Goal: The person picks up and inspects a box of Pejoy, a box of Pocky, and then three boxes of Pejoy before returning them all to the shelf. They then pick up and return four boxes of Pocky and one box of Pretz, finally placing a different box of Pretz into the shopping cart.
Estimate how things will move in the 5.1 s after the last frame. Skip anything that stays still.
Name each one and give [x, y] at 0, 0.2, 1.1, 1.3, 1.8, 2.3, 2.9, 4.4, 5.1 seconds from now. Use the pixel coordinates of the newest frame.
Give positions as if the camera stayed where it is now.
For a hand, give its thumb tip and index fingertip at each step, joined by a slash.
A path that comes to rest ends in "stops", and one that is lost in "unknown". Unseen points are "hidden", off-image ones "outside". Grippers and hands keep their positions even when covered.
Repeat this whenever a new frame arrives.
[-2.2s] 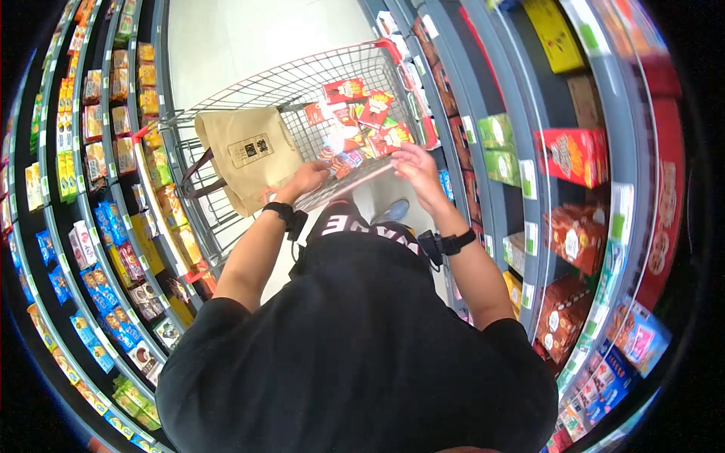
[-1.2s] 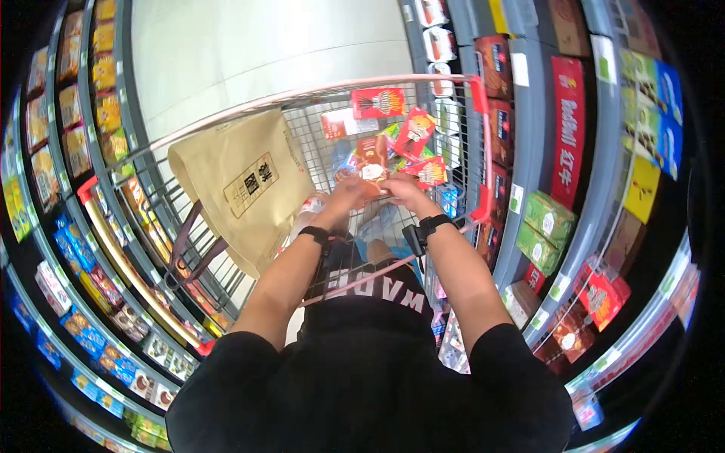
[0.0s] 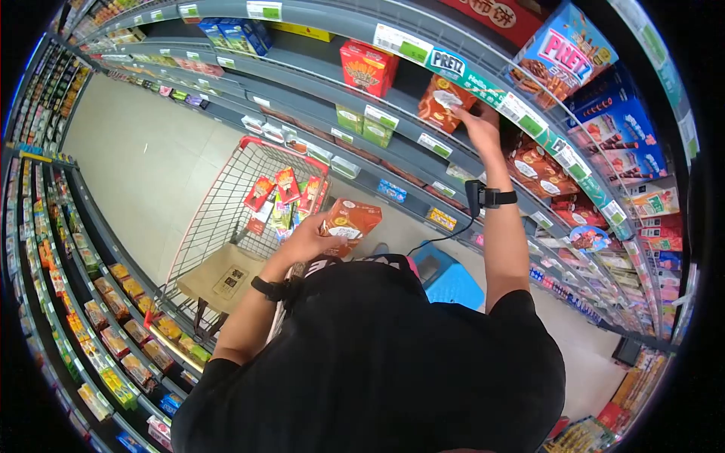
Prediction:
single brown Pejoy box: [349, 225] [331, 219] [366, 204] [391, 214] [393, 243] [390, 263] [392, 268] [437, 157] [459, 104]
stack of three brown Pejoy boxes: [446, 103] [444, 102] [423, 205] [426, 224] [422, 221] [413, 239] [412, 245] [422, 208] [449, 127]
left hand: [345, 240]/[347, 223] [329, 233]/[330, 217] [362, 202]/[350, 168] [394, 197]/[382, 171] [393, 196]/[386, 185] [385, 202]/[395, 204] [389, 209]/[399, 217] [416, 219]/[404, 173] [433, 133]/[436, 77]
right hand: [453, 106]/[466, 94] [454, 95]/[466, 86] [444, 190]/[424, 188] [442, 211]/[422, 214] [441, 211]/[416, 216] [435, 227]/[406, 236] [432, 231]/[403, 239] [436, 217]/[444, 179] [442, 140]/[468, 103]

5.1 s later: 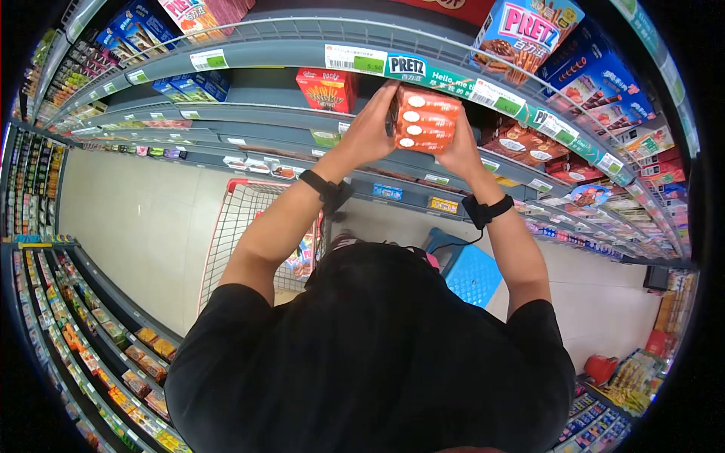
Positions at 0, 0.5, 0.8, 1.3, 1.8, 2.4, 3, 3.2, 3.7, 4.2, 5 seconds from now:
stack of three brown Pejoy boxes: [425, 127] [418, 107] [417, 108] [417, 106] [413, 104] stops
single red Pocky box: [312, 218] [312, 218] [312, 218] [312, 218] [312, 218] [312, 218] [312, 218] [312, 218] [311, 214] [313, 216] [309, 236]
left hand: [410, 138]/[399, 81] [414, 102]/[412, 91] [384, 68]/[397, 71] [390, 74]/[404, 81] [372, 85]/[389, 93] [314, 268]/[316, 260] [296, 282]/[300, 279] [294, 284]/[299, 281] [295, 298]/[300, 294] [296, 299]/[300, 294] [296, 243]/[302, 233]
right hand: [421, 142]/[438, 97] [428, 106]/[432, 104] [459, 83]/[442, 74] [453, 90]/[433, 81] [456, 94]/[435, 82] [387, 222]/[390, 229] [296, 264]/[297, 263] [296, 257]/[298, 254] [296, 245]/[293, 241] [307, 240]/[303, 232] [326, 262]/[311, 266]

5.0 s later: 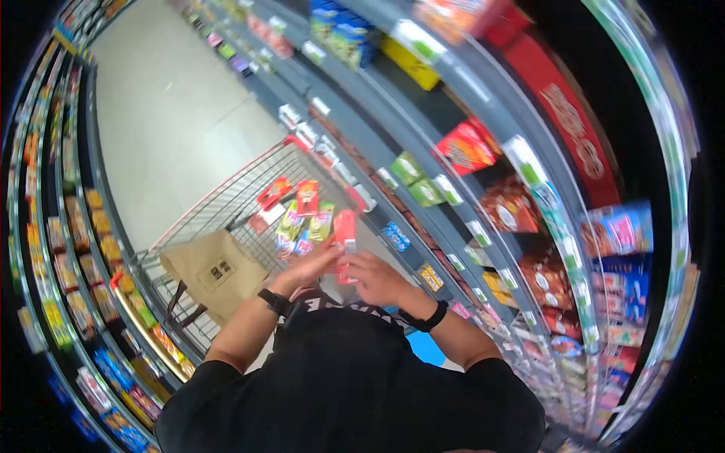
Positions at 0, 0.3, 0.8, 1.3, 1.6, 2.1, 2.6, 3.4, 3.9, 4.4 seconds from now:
single red Pocky box: [346, 243] [418, 272] [388, 215] [334, 197] [326, 188] [341, 202] [351, 221] [356, 231] stops
stack of red Pocky boxes: [468, 147] [468, 147] [468, 147] [464, 139] [438, 134] [370, 188] [382, 201] [386, 203] stops
left hand: [341, 247]/[342, 237] [430, 279]/[428, 272] [392, 218]/[408, 211] [315, 198]/[343, 189] [296, 166]/[325, 168] [322, 166]/[362, 179] [349, 178]/[381, 189] [357, 182]/[389, 192] stops
right hand: [363, 284]/[347, 278] [430, 311]/[420, 311] [456, 207]/[501, 188] [461, 142]/[490, 125] [451, 132]/[455, 119] [388, 162]/[368, 164] [401, 177]/[378, 183] [406, 181]/[377, 186] stops

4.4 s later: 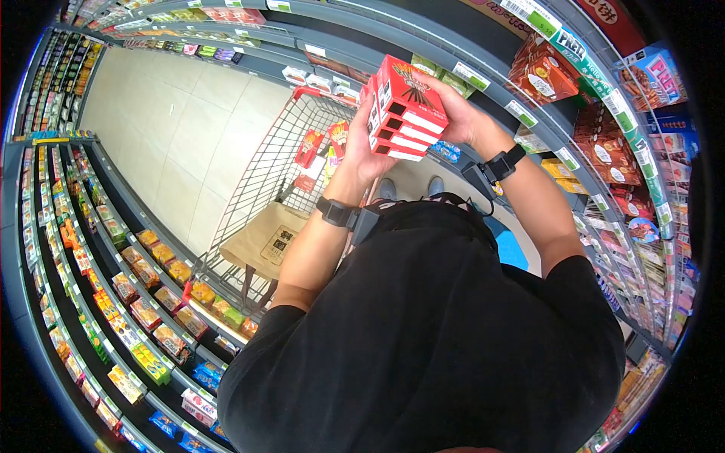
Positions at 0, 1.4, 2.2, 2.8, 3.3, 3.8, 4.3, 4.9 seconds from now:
single red Pocky box: [392, 147] [390, 145] [390, 143] [388, 140] [387, 136] [374, 95] [424, 140] [389, 150]
stack of red Pocky boxes: [410, 105] [408, 103] [408, 101] [405, 98] [403, 95] [415, 87] [436, 91] [392, 110]
single red Pocky box: hidden hidden hidden hidden hidden [427, 84] [435, 88] [398, 90]
left hand: [368, 92]/[405, 92] [369, 92]/[403, 91] [369, 89]/[403, 90] [366, 87]/[401, 89] [364, 84]/[399, 86] [380, 81]/[406, 87] [405, 77]/[404, 81] [365, 92]/[386, 96]
right hand: [416, 74]/[393, 93] [415, 72]/[401, 81] [415, 70]/[400, 79] [412, 68]/[398, 76] [412, 65]/[397, 81] [430, 62]/[406, 75] [446, 66]/[428, 77] [413, 67]/[391, 84]

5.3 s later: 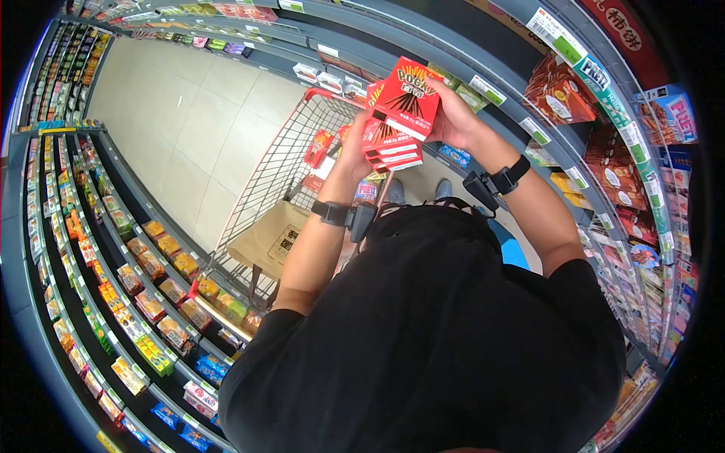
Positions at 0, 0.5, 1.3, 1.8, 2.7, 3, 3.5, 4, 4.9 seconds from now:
single red Pocky box: [398, 164] [403, 155] [412, 141] hidden hidden hidden hidden hidden hidden
stack of red Pocky boxes: [390, 138] [388, 123] [386, 97] [402, 102] [412, 112] [431, 130] [497, 208] [517, 306] [488, 287]
single red Pocky box: [409, 99] [421, 101] [427, 121] [433, 142] [420, 163] [429, 178] [475, 251] [485, 333] [459, 319]
right hand: [428, 76]/[404, 95] [440, 80]/[415, 95] [425, 84]/[414, 90] [424, 81]/[406, 94] [422, 89]/[410, 99] [449, 108]/[434, 116] [523, 202]/[508, 196] [541, 311]/[530, 301] [516, 287]/[501, 282]

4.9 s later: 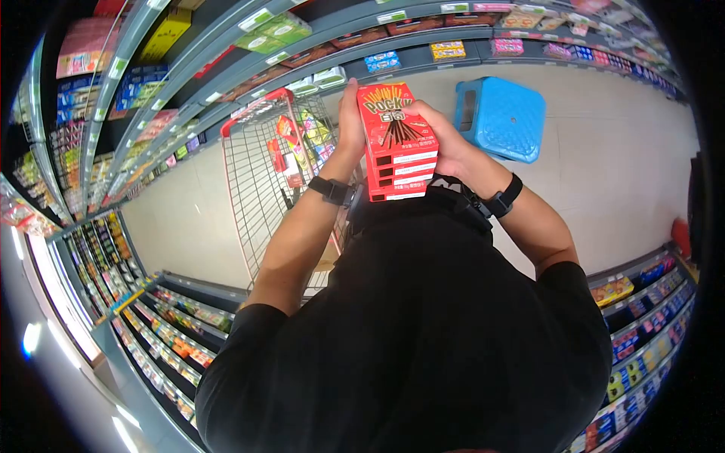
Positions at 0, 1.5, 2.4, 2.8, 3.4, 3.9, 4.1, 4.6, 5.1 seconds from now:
stack of red Pocky boxes: [398, 136] [188, 33] [224, 11] [221, 9] [206, 10] stops
left hand: [348, 81]/[380, 87] [185, 36]/[162, 27] [180, 16]/[200, 1] [180, 16]/[202, 0] [218, 95]/[231, 97] [324, 189]/[333, 190] [287, 181]/[296, 178] [142, 321]/[139, 312] [168, 272]/[162, 259]
right hand: [405, 106]/[387, 117] [188, 37]/[170, 2] outside outside [242, 37]/[241, 38] [281, 101]/[291, 101] [277, 121]/[284, 121] [257, 160]/[263, 159] [279, 179]/[279, 173]

